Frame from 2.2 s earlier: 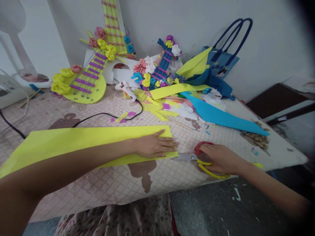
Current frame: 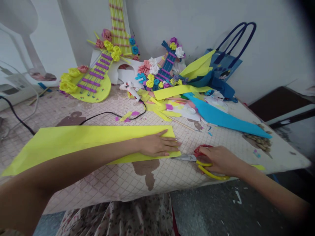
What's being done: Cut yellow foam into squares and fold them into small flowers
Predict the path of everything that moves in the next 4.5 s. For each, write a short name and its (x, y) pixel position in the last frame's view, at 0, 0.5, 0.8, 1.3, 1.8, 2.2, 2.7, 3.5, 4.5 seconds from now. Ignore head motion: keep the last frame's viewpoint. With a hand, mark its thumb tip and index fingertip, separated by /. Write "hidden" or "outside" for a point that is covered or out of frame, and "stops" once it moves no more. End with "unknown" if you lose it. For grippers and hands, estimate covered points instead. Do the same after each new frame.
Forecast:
long yellow foam sheet: (97, 139) (98, 139) (97, 139) (98, 139) (98, 139) (98, 139) (99, 139) (119, 139) (106, 138)
scissors with red and yellow handles: (197, 159) (195, 159) (195, 160) (193, 159) (191, 160) (189, 160) (188, 161) (188, 160) (181, 159)
left hand: (170, 156)/(181, 152) (170, 155)/(180, 152) (170, 156)/(180, 152) (170, 156)/(181, 152) (170, 155)/(181, 152) (170, 156)/(182, 152) (170, 155)/(181, 151) (172, 156)/(182, 151) (156, 150)/(168, 146)
right hand: (202, 165)/(200, 157) (199, 165)/(199, 157) (200, 165)/(199, 158) (197, 166)/(199, 159) (196, 167)/(197, 160) (193, 167)/(195, 159) (192, 168)/(194, 161) (191, 165)/(189, 158) (183, 166)/(183, 156)

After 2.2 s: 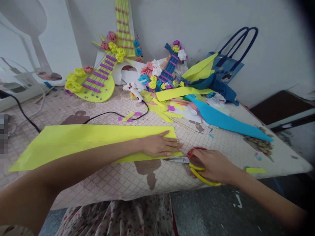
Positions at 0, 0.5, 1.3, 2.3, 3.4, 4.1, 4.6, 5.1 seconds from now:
long yellow foam sheet: (101, 138) (102, 138) (121, 139) (109, 137) (111, 135) stops
scissors with red and yellow handles: (190, 161) (189, 163) (189, 162) (182, 160) (183, 159) (182, 158) (182, 158) (177, 158)
left hand: (172, 156)/(183, 153) (171, 156)/(183, 152) (173, 157)/(183, 153) (157, 150)/(169, 146) (160, 149)/(172, 146) (157, 147)/(169, 144) stops
right hand: (194, 168)/(196, 161) (193, 169)/(195, 162) (192, 167)/(190, 159) (184, 167)/(184, 157) (186, 167)/(185, 157) (183, 165)/(183, 154) (185, 166)/(185, 155) (178, 164)/(180, 154)

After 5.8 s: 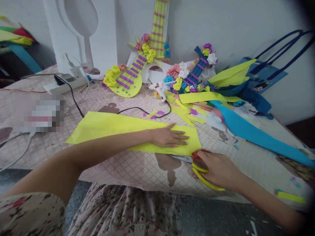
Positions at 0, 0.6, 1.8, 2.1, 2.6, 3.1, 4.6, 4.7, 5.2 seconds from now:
scissors with red and yellow handles: (194, 162) (191, 162) (186, 160) (187, 161) (183, 160) (183, 161) (178, 158) stops
left hand: (177, 147)/(188, 146) (177, 147)/(188, 146) (162, 143)/(174, 142) (162, 143)/(174, 142) (163, 143)/(175, 142) (163, 143)/(175, 142) (166, 142)/(177, 140) stops
right hand: (195, 168)/(197, 160) (194, 169)/(195, 160) (188, 167)/(189, 157) (189, 169)/(190, 158) (186, 165)/(185, 157) (186, 167)/(186, 158) (178, 165)/(181, 155) stops

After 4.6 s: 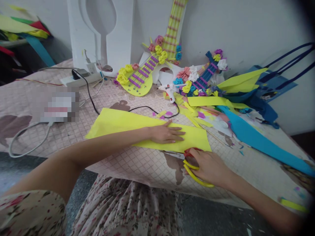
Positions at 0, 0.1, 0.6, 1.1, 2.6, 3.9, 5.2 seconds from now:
long yellow foam sheet: (148, 125) (148, 125) (148, 125) (148, 126) (149, 134) (156, 134) (157, 133)
scissors with red and yellow handles: (186, 159) (186, 159) (186, 159) (181, 157) (176, 158) (177, 157) (168, 156)
left hand: (176, 142)/(185, 141) (176, 143)/(185, 142) (176, 142)/(185, 141) (176, 142)/(185, 141) (170, 136)/(180, 134) (165, 139)/(175, 137) (165, 139)/(174, 137)
right hand: (186, 165)/(188, 156) (187, 165)/(189, 156) (186, 167)/(189, 156) (182, 163)/(185, 155) (177, 165)/(181, 155) (178, 166)/(181, 154) (168, 163)/(173, 153)

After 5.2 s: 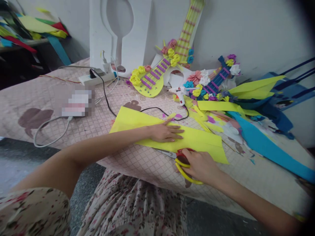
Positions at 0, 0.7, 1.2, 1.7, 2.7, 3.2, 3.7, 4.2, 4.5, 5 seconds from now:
long yellow foam sheet: (167, 134) (173, 136) (173, 136) (173, 136) (177, 137) (178, 136) stops
scissors with red and yellow handles: (178, 158) (177, 157) (178, 157) (177, 157) (176, 156) (176, 155) (171, 154) stops
left hand: (175, 141)/(184, 140) (178, 142)/(187, 139) (174, 137)/(182, 134) (167, 137)/(177, 136) (170, 138)/(179, 136) (170, 138)/(179, 136) (170, 138)/(178, 136) (164, 135)/(173, 133) stops
right hand: (178, 165)/(182, 155) (179, 163)/(183, 155) (179, 163)/(183, 154) (178, 163)/(181, 153) (176, 163)/(180, 153) (177, 163)/(180, 152) (171, 160)/(176, 152) stops

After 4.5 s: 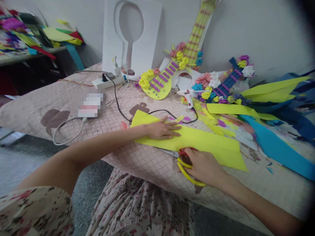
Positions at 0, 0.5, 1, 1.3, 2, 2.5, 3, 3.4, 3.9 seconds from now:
long yellow foam sheet: (186, 139) (188, 139) (191, 141) (193, 141) (191, 142) (191, 142) (191, 142) (193, 138) (194, 139)
scissors with red and yellow handles: (180, 157) (181, 158) (179, 158) (181, 158) (180, 158) (180, 158) (181, 159) (186, 158) (188, 159)
smartphone: (91, 106) (91, 106) (91, 106) (91, 106) (93, 104) (100, 103) (96, 103) stops
left hand: (172, 138)/(182, 137) (174, 138)/(183, 136) (177, 139)/(185, 137) (173, 134)/(184, 127) (106, 102)/(88, 89) (108, 102)/(92, 85) (144, 122)/(156, 118) (156, 140)/(169, 140) (161, 137)/(173, 138)
right hand: (180, 165)/(184, 154) (182, 164)/(186, 154) (180, 166)/(185, 157) (182, 165)/(185, 155) (180, 167)/(185, 158) (181, 165)/(185, 156) (182, 164)/(185, 155) (187, 164)/(191, 156) (188, 165)/(191, 156)

